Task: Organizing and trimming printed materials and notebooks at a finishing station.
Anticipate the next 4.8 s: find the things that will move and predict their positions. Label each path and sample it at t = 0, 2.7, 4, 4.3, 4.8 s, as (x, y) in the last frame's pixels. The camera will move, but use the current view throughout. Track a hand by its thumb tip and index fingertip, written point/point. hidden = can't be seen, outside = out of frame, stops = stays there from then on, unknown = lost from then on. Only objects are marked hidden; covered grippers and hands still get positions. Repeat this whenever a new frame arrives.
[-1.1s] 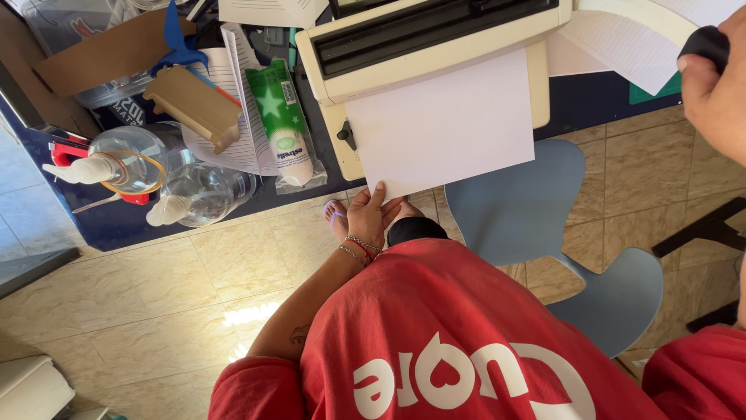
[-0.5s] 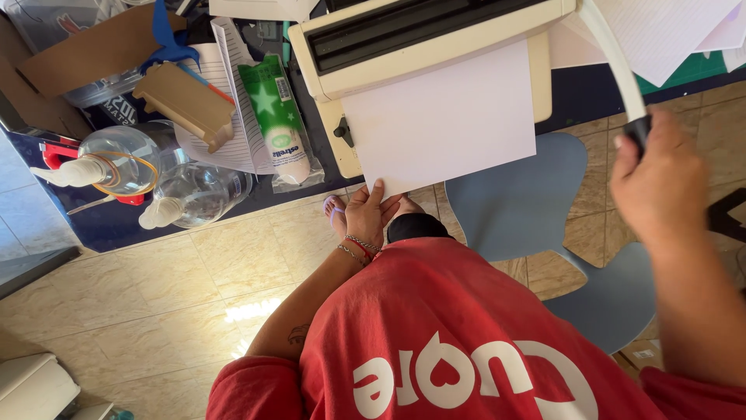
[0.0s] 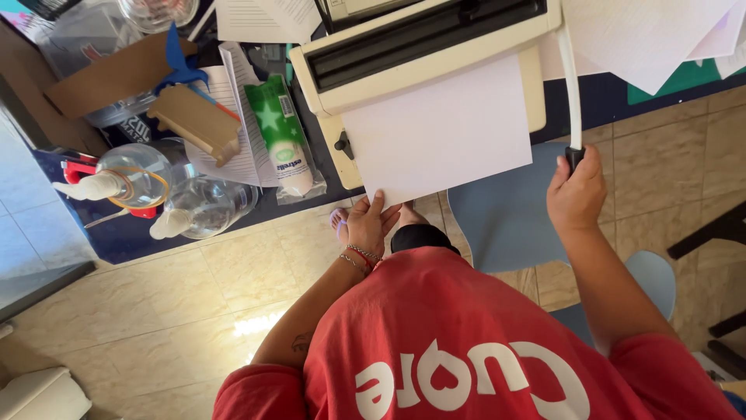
Snoopy red doghouse cover sheet: (438, 132) (431, 140) (435, 140) (424, 147) (449, 166)
binding punch lever with black grip: (575, 140) outside outside stops
left hand: (378, 190)/(383, 194) (376, 182)/(357, 171) (373, 184)/(365, 176) (359, 181)/(351, 174) (382, 202)/(379, 193)
right hand: (563, 158)/(587, 145) outside (516, 140)/(522, 124) (498, 168)/(507, 147) (521, 191)/(526, 172)

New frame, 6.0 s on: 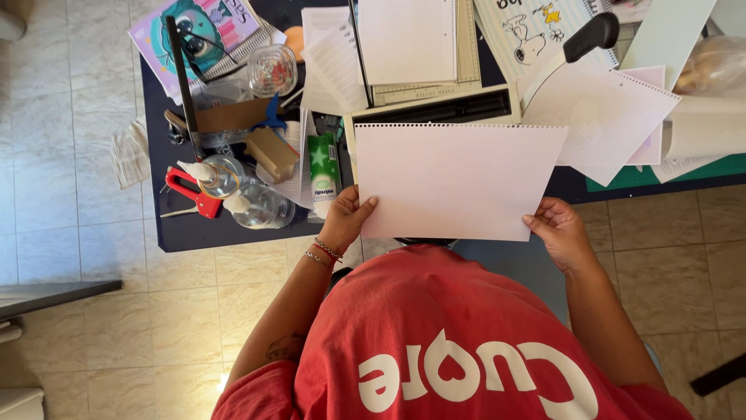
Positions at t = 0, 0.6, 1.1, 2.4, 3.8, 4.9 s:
Snoopy red doghouse cover sheet: (456, 182) (445, 175) (447, 172) (433, 189) (410, 204) (394, 139)
left hand: (379, 198)/(378, 191) (357, 190)/(358, 184) (359, 191)/(363, 183) (334, 206)/(338, 196) (314, 216)/(320, 203) (277, 194)/(258, 154)
right hand: (526, 218)/(533, 205) (528, 219)/(536, 204) (558, 157)/(597, 133) (625, 52)/(621, 82) (537, 151)/(559, 136) (541, 163)/(529, 187)

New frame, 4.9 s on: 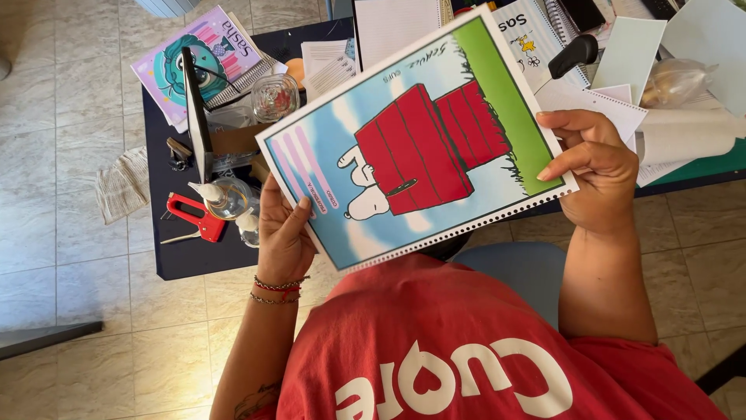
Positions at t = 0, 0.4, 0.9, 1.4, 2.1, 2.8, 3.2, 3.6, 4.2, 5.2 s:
Snoopy red doghouse cover sheet: (417, 142) (398, 140) (410, 141) (428, 86) (450, 74) (459, 67) (384, 107) (387, 154) (417, 138) (424, 133)
pink Snoopy cover sheet: (615, 94) (615, 94) (615, 94) (615, 94) (615, 94) (615, 94) (615, 94) (615, 94) (615, 94) (648, 118)
left hand: (305, 200)/(284, 164) (299, 188)/(276, 158) (304, 186)/(288, 159) (375, 192)/(364, 189) (368, 136)/(369, 146) (375, 127)/(376, 132) (327, 166)/(336, 176) (312, 212)/(314, 218) (334, 204)/(332, 195) (399, 200)/(404, 208)
right hand: (551, 157)/(546, 176) (558, 136)/(553, 102) (536, 150)/(548, 110) (509, 143)/(535, 116) (495, 158)/(516, 136) (497, 148)/(518, 127) (447, 173)/(456, 151) (445, 194)/(444, 174) (479, 147)/(489, 132) (615, 164)/(626, 184)

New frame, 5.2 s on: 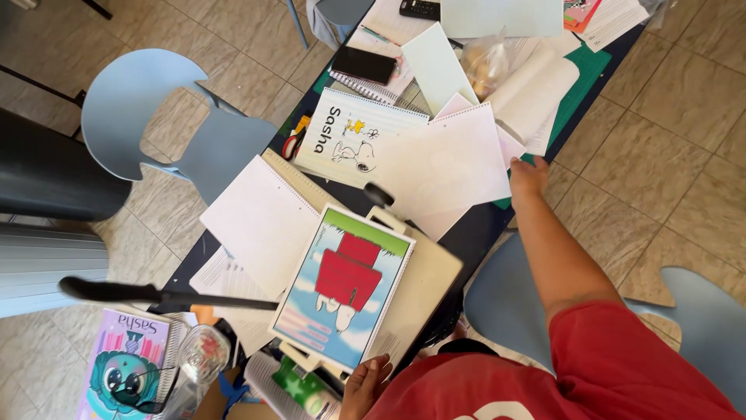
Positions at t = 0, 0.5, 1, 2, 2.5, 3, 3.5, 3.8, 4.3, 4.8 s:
Snoopy red doghouse cover sheet: (343, 288) (343, 288) (343, 288) (343, 288) (343, 288) (343, 288) (343, 288) (343, 288) (345, 283) (408, 310)
pink Snoopy cover sheet: (499, 142) (500, 119) (669, 24) (465, 405) (459, 402) (457, 375) (451, 379) (442, 355) (440, 348) (434, 381)
white punched sheet with faint print: (449, 163) (449, 150) (423, 141) stops
left hand: (374, 361)/(386, 357) (399, 346)/(408, 344) (408, 346)/(416, 340) outside/(400, 418) outside/(408, 419) (408, 397)/(409, 388) (404, 410)/(430, 382) (428, 390)/(422, 376) (412, 391)/(410, 380) (409, 382)/(407, 373)
right hand: (514, 154)/(538, 157) (525, 123)/(529, 115) outside (580, 392)/(601, 392) (552, 377)/(565, 369) (508, 370)/(509, 358) (491, 397)/(470, 385) (476, 393)/(448, 385) (387, 286)/(394, 276) (457, 310)/(451, 292)

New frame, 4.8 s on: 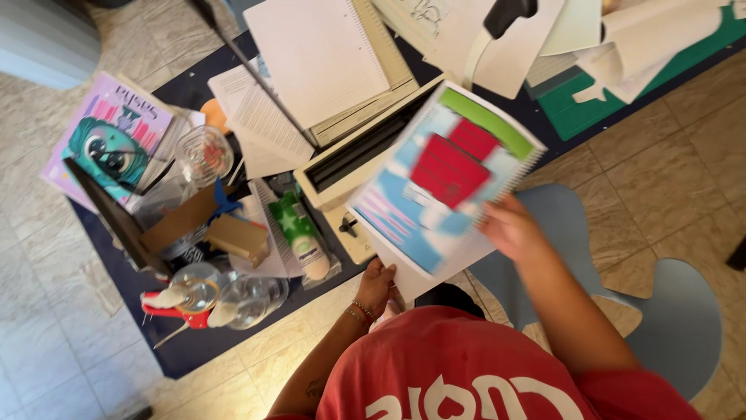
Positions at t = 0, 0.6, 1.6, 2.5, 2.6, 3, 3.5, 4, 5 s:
Snoopy red doghouse cover sheet: (446, 178) (578, 54) (543, 80) stops
pink Snoopy cover sheet: (422, 268) (427, 215) (441, 225) (431, 245) (438, 230) (432, 206) (427, 199) (455, 212) (442, 228)
left hand: (393, 265)/(393, 259) (381, 259)/(386, 260) (392, 268)/(392, 262) (376, 285)/(379, 281) (382, 273)/(386, 266) (387, 256)/(390, 255) (362, 266)/(360, 263) (364, 255)/(357, 249) (375, 261)/(375, 254)
right hand: (483, 206)/(485, 189) (572, 99)/(583, 89) (526, 234)/(534, 217) (563, 181)/(558, 199) (559, 212)/(528, 218) (481, 221)/(485, 213) (470, 215)/(475, 211) (496, 234)/(506, 227) (493, 295)/(513, 267)

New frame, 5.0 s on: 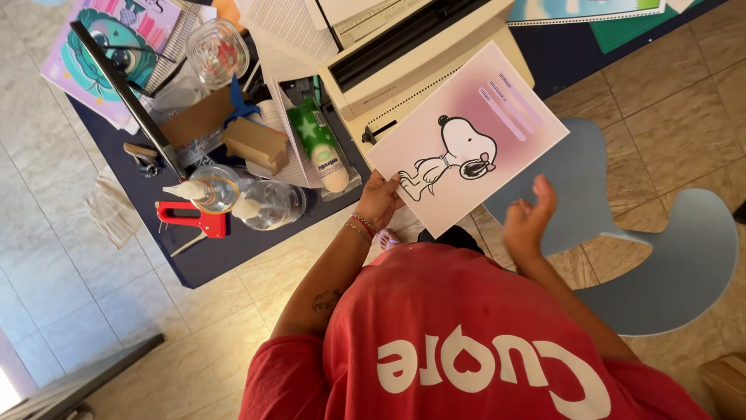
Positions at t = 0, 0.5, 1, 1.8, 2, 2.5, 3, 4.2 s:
pink Snoopy cover sheet: (469, 140) (473, 153) (477, 159) (476, 121) (473, 118) (467, 116) stops
left hand: (397, 174)/(396, 168) (393, 185)/(393, 178) (411, 214)/(410, 203) (384, 178)/(381, 172) (377, 151)/(355, 126) (383, 142)/(368, 122) stops
right hand: (517, 207)/(541, 177) (511, 195)/(519, 186) (513, 202)/(520, 195) (502, 159)/(510, 153) (503, 155)/(509, 151) (500, 153)/(506, 149) stops

